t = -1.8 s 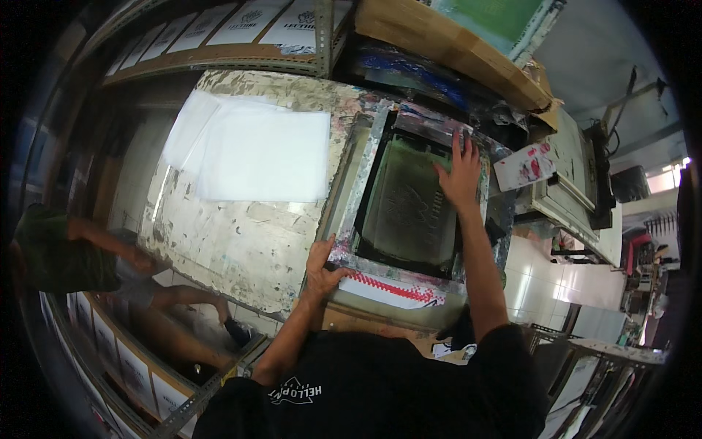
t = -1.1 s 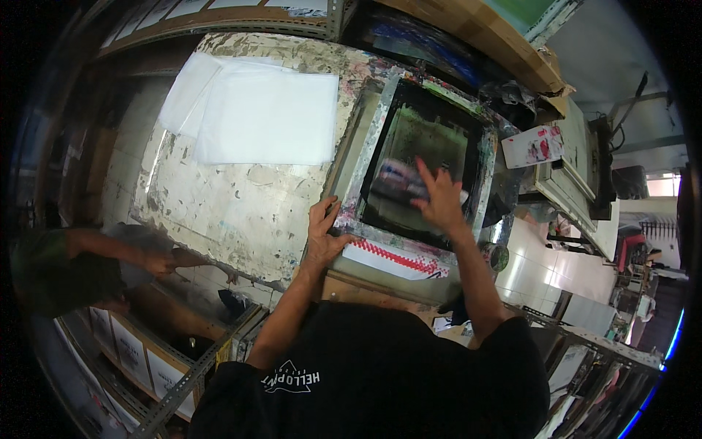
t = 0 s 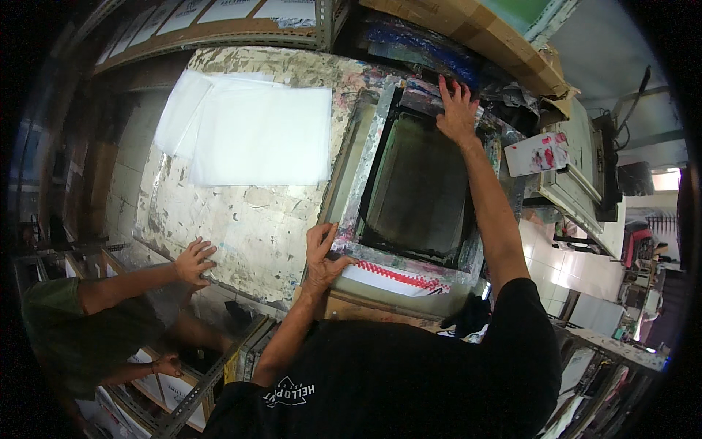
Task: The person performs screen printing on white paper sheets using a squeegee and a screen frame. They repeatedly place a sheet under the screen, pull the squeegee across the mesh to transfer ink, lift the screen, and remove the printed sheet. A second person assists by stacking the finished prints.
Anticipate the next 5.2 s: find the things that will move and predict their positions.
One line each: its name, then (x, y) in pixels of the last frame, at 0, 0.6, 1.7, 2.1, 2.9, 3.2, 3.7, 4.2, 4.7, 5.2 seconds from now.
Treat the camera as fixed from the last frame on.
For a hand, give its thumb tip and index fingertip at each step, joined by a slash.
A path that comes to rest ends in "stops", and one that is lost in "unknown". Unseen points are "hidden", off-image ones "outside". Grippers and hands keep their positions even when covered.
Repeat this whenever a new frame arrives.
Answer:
ink-stained screen printing frame: (419, 184) (462, 162) (461, 137) (460, 124) (478, 108) (478, 107) (479, 98) stops
paint-stained squeegee: (437, 101) (457, 110) stops
sheet with red printed pattern: (393, 278) (393, 278) (277, 342) (285, 313) hidden hidden hidden hidden hidden hidden
white paper sheet: (263, 136) (263, 136) (263, 136) (263, 136) (263, 136) (263, 136) (263, 136) (263, 136) (261, 136) (388, 180)
left hand: (359, 262)/(339, 224) (382, 199)/(342, 162) (300, 374)/(294, 368) (293, 335)/(288, 329) (511, 311)/(507, 273) (435, 235)/(421, 206) (314, 169)/(297, 151) (312, 178)/(309, 170) (300, 165)/(298, 163) (410, 214)/(417, 190)
right hand: (442, 112)/(441, 77) (500, 230)/(518, 193) (514, 167)/(530, 132) (526, 169)/(537, 133) (546, 161)/(564, 128) (551, 167)/(569, 136) (560, 159)/(578, 128) (556, 164)/(575, 129) (553, 163)/(572, 130) (553, 157)/(571, 127)

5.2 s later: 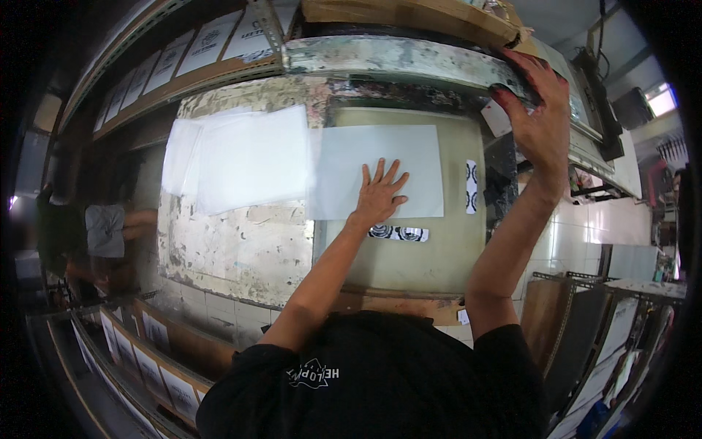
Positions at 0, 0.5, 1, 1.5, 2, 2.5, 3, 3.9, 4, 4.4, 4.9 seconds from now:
ink-stained screen printing frame: (406, 64) (408, 60) (403, 75) (405, 158) (401, 171) (399, 167) (401, 167) (395, 167) (400, 168) (402, 165) (403, 159)
paint-stained squeegee: hidden hidden hidden (396, 84) (400, 86) (407, 114) (404, 116) (403, 112) (408, 97) (391, 220) (399, 212)
white paper sheet: (375, 172) (386, 176) (399, 180) hidden hidden hidden hidden hidden hidden hidden hidden
right hand: (499, 90)/(503, 53) (497, 86)/(504, 48) (494, 99)/(498, 59) (436, 239)/(437, 196) (412, 96)/(400, 70) (416, 116)/(404, 101) (412, 119)/(400, 104) (412, 119)/(401, 105) (414, 104)/(404, 88) (413, 224)/(398, 207) (412, 227)/(397, 192)

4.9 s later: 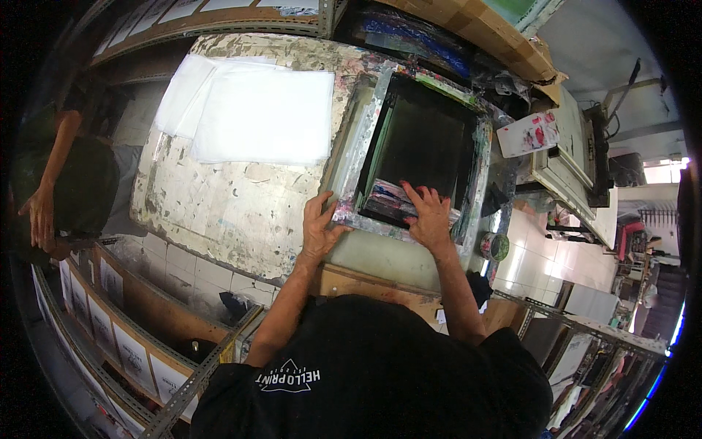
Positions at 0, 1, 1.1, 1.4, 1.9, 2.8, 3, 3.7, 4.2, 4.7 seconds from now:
ink-stained screen printing frame: (419, 154) (426, 154) (430, 153) (472, 133) (479, 87) (464, 82) (465, 80) (474, 84) stops
paint-stained squeegee: (412, 204) (431, 210) (435, 214) (498, 131) (505, 63) stops
white paper sheet: hidden hidden hidden (432, 187) (413, 169) (215, 193) (215, 193) (215, 193) (215, 193) hidden
white paper sheet: (265, 116) (265, 116) (265, 116) (265, 116) (265, 116) (265, 116) (263, 113) (369, 162) (412, 169) (412, 173)
left hand: (351, 230)/(337, 199) (350, 222)/(335, 197) (351, 219)/(336, 194) (355, 156)/(333, 133) (338, 171)/(334, 177) (301, 157)/(292, 149) (300, 150)/(294, 147) (392, 191)/(394, 168) (431, 210)/(441, 187) (429, 217)/(439, 197)
right hand: (410, 221)/(406, 184) (426, 213)/(418, 191) (426, 218)/(420, 193) (479, 149)/(491, 107) (507, 78)/(514, 49) (509, 78)/(515, 52) (507, 78)/(513, 51) (509, 79)/(514, 55) stops

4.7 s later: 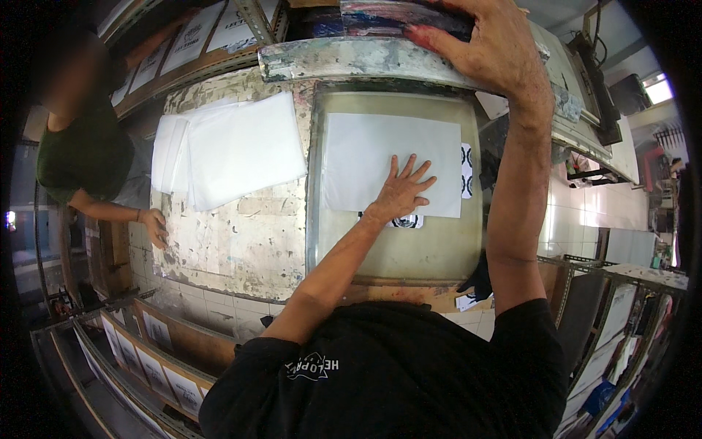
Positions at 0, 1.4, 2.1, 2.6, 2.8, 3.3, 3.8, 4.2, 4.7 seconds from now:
ink-stained screen printing frame: (393, 60) (395, 160) (406, 144) (425, 77) (424, 73) (413, 72) (389, 63) stops
paint-stained squeegee: (406, 19) (409, 97) (413, 202) (434, 48) (435, 42) (417, 33) (413, 27) stops
white paper sheet: (393, 165) hidden hidden (388, 159) (388, 161) (282, 174) (228, 214) stops
white paper sheet: (247, 151) (247, 151) (247, 151) (247, 151) (247, 151) (247, 151) (247, 151) (241, 152) (295, 159)
left hand: (427, 203)/(433, 179) (355, 243)/(327, 214) (342, 220)/(311, 197) (336, 196)/(322, 195) (331, 188)/(327, 193) (226, 222)/(231, 221) (264, 190)/(253, 187) (294, 157)/(291, 158) (343, 172)/(335, 161)
right hand: (418, 33)/(426, 3) (410, 107)/(399, 78) (400, 213)/(395, 184) (392, 67)/(402, 30) (391, 60)/(399, 26) (395, 55)/(404, 19) (420, 41)/(425, 8) stops

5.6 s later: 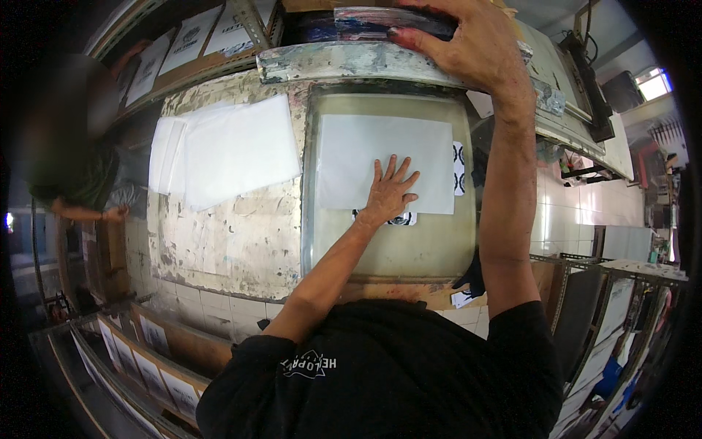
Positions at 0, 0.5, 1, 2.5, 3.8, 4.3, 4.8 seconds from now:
ink-stained screen printing frame: (389, 64) (390, 137) (390, 149) (400, 62) (388, 48) (382, 51) (401, 50)
paint-stained squeegee: (395, 22) (397, 175) (395, 159) (395, 22) (402, 13) (395, 12) (398, 8)
white paper sheet: (386, 165) hidden hidden (389, 164) (164, 209) stops
white paper sheet: (241, 151) (241, 151) (241, 151) (241, 151) (241, 151) (240, 148) (351, 160)
left hand: (415, 198)/(417, 173) (345, 217)/(310, 180) (346, 238)/(320, 212) (330, 187)/(324, 190) (285, 168)/(277, 168) (270, 165)/(266, 164) (372, 181)/(365, 155)
right hand: (403, 35)/(417, 8) (396, 183)/(392, 153) (396, 174)/(386, 142) (394, 41)/(404, 7) (406, 27)/outside (395, 23)/outside (394, 22)/outside

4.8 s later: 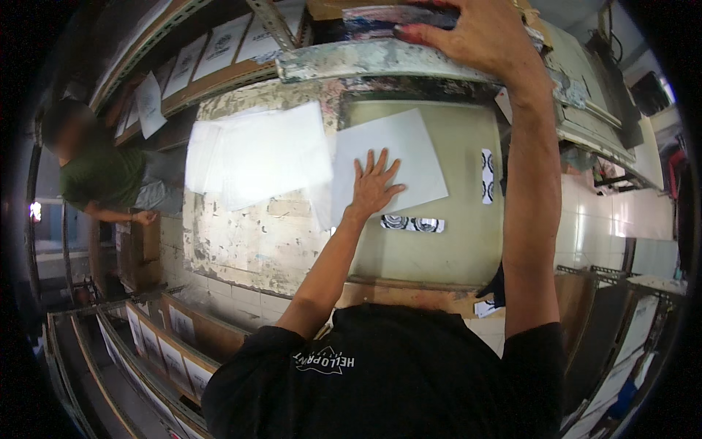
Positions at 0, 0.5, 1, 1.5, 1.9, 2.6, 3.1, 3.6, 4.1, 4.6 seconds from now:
ink-stained screen printing frame: (411, 61) (402, 64) (408, 84) (416, 154) (418, 156) (418, 153) (420, 122) (402, 67) (393, 74) (395, 70)
paint-stained squeegee: (404, 21) (396, 29) (405, 41) (420, 201) (423, 147) (428, 156) (418, 99) (405, 31) stops
white paper sheet: (378, 168) (413, 170) (410, 172) hidden hidden hidden (404, 188) (392, 171) (259, 218) (209, 228)
left hand: (400, 188)/(393, 162) (442, 200)/(445, 171) (438, 197)/(431, 161) (374, 241)/(345, 207) (372, 245)/(350, 218) (371, 241)/(344, 216) (350, 181)/(321, 167) (331, 195)/(332, 199) (226, 232)/(217, 239) (322, 171)/(315, 170)
right hand: (400, 36)/(418, 7) (400, 34)/(418, 5) (414, 60)/(416, 22) (416, 204)/(408, 180) (426, 162)/(413, 129) (429, 161)/(414, 145) (423, 123)/(421, 78) (415, 39)/(414, 8) (424, 47)/(421, 13) (422, 46)/(421, 10)

